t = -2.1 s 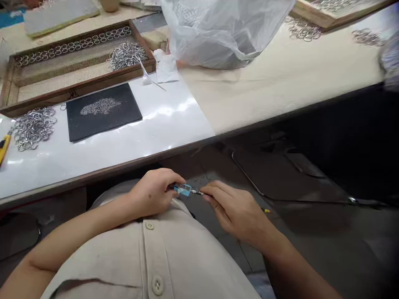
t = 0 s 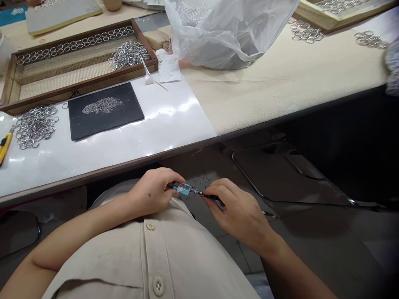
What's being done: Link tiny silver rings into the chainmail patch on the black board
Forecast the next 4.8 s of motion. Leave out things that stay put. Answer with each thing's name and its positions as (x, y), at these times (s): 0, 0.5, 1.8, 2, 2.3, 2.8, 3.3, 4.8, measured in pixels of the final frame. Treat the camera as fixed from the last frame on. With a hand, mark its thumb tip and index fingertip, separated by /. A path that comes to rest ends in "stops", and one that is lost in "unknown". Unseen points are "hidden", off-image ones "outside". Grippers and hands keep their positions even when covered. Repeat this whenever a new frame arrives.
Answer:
small blue pencil sharpener: (182, 189) (182, 190) (182, 188) (181, 188) (181, 189) (181, 189) (181, 188) (166, 179)
black patterned pencil with white tip: (211, 197) (210, 197) (210, 196) (210, 197) (210, 197) (202, 195) (210, 196) (209, 190)
left hand: (174, 189)/(185, 186) (172, 189)/(183, 187) (174, 189)/(183, 186) (174, 189)/(183, 185) (173, 189)/(183, 185) (172, 188)/(183, 185) (172, 188)/(183, 186) (158, 181)/(169, 174)
right hand: (210, 193)/(205, 197) (207, 195)/(202, 197) (205, 191)/(203, 193) (208, 191)/(203, 196) (206, 193)/(202, 195) (203, 194)/(199, 195) (202, 192)/(201, 193) (219, 192)/(211, 196)

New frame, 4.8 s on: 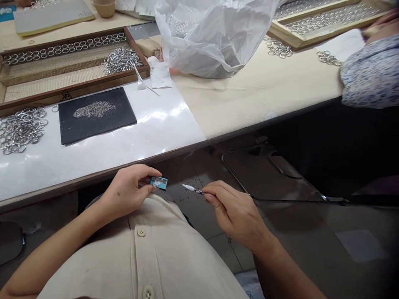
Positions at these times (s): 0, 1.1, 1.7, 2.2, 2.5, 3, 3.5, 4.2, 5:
small blue pencil sharpener: (159, 183) (167, 175) (163, 176) (180, 183) (182, 172) (184, 175) stops
black patterned pencil with white tip: (201, 192) (183, 109) stops
thin wooden toothpick: (152, 91) (150, 89) (167, 116) (187, 147) (202, 170) (197, 176) (197, 175) (197, 174) (202, 172)
left hand: (151, 185)/(161, 178) (164, 180)/(168, 172) (159, 181)/(164, 174) (182, 186)/(184, 180) (184, 169)/(188, 168) (185, 175)/(187, 172) (187, 175)/(188, 174) (189, 175)/(187, 175) (185, 174)/(183, 174)
right hand: (209, 194)/(202, 198) (153, 92)/(157, 93) (160, 97)/(158, 94) (197, 121)/(199, 118) (205, 172)/(209, 169) (197, 179)/(196, 179) (195, 178)/(194, 178) (197, 174)/(199, 176) (202, 171)/(202, 172)

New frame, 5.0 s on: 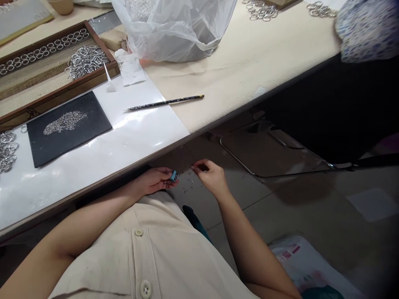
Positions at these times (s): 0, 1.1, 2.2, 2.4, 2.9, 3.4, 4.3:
thin wooden toothpick: (191, 169) (183, 177) (184, 175) (187, 172) (184, 177) (184, 170) (225, 85)
left hand: (176, 173)/(174, 173) (174, 172)/(174, 170) (175, 172)/(175, 170) (175, 171)/(175, 171) (176, 172)/(175, 171) (175, 172)/(175, 171) (176, 182)/(179, 178)
right hand: (193, 166)/(194, 167) (185, 178)/(189, 180) (186, 177)/(191, 179) (191, 174)/(196, 177) (185, 179)/(188, 182) (187, 177)/(189, 181) (220, 89)/(226, 87)

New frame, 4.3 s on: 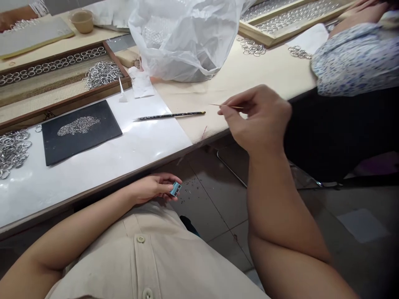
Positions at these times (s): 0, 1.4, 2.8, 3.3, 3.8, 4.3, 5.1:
small blue pencil sharpener: (175, 189) (161, 201) (159, 207) (160, 202) (160, 203) (155, 189) (153, 186)
black patterned pencil with white tip: (171, 115) (171, 115) (171, 115) (171, 115) (171, 115) (172, 117) (184, 182)
thin wooden toothpick: (228, 106) (186, 111) stops
left hand: (180, 188)/(182, 185) (162, 202)/(164, 194) (162, 211)/(162, 201) (160, 213)/(160, 200) (154, 208)/(158, 200) (153, 196)/(155, 188) (152, 193)/(152, 183)
right hand: (223, 108)/(227, 107) (183, 157)/(182, 160) (206, 183)/(205, 180) (239, 157)/(240, 159) (173, 117)/(164, 116) (159, 119)/(157, 120) (189, 186)/(180, 185)

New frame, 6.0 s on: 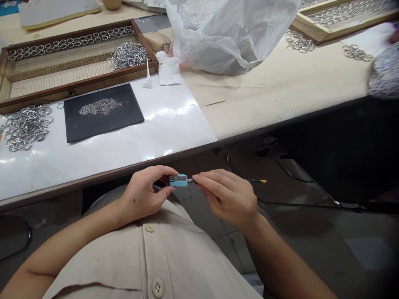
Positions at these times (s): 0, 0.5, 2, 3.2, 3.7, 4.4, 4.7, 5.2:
small blue pencil sharpener: (179, 180) (179, 182) (179, 188) (179, 190) stops
black patterned pencil with white tip: (195, 180) (193, 183) (197, 191) (207, 196) (206, 198) stops
left hand: (172, 185)/(179, 176) (172, 187)/(179, 177) (170, 189)/(180, 183) stops
right hand: (202, 182)/(192, 180) (199, 184)/(188, 180) (201, 190)/(197, 190) (202, 191)/(199, 195) (202, 196)/(197, 197) (200, 196)/(193, 191) (202, 194)/(200, 198) (203, 197)/(199, 199)

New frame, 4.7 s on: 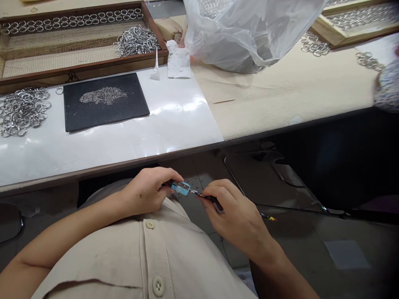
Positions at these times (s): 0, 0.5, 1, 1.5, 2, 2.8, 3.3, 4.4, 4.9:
small blue pencil sharpener: (181, 189) (181, 189) (181, 189) (180, 189) (181, 190) (179, 189) (180, 190) (172, 184) (176, 186)
black patterned pencil with white tip: (210, 199) (208, 198) (207, 200) (209, 199) (207, 201) (207, 200) (208, 200) (201, 196) (201, 196)
left hand: (170, 186)/(183, 184) (170, 186)/(183, 184) (170, 186)/(183, 184) (169, 186)/(183, 184) (169, 187)/(183, 185) (168, 186)/(182, 185) (168, 186)/(182, 187) (159, 182)/(174, 180) (165, 185)/(178, 181)

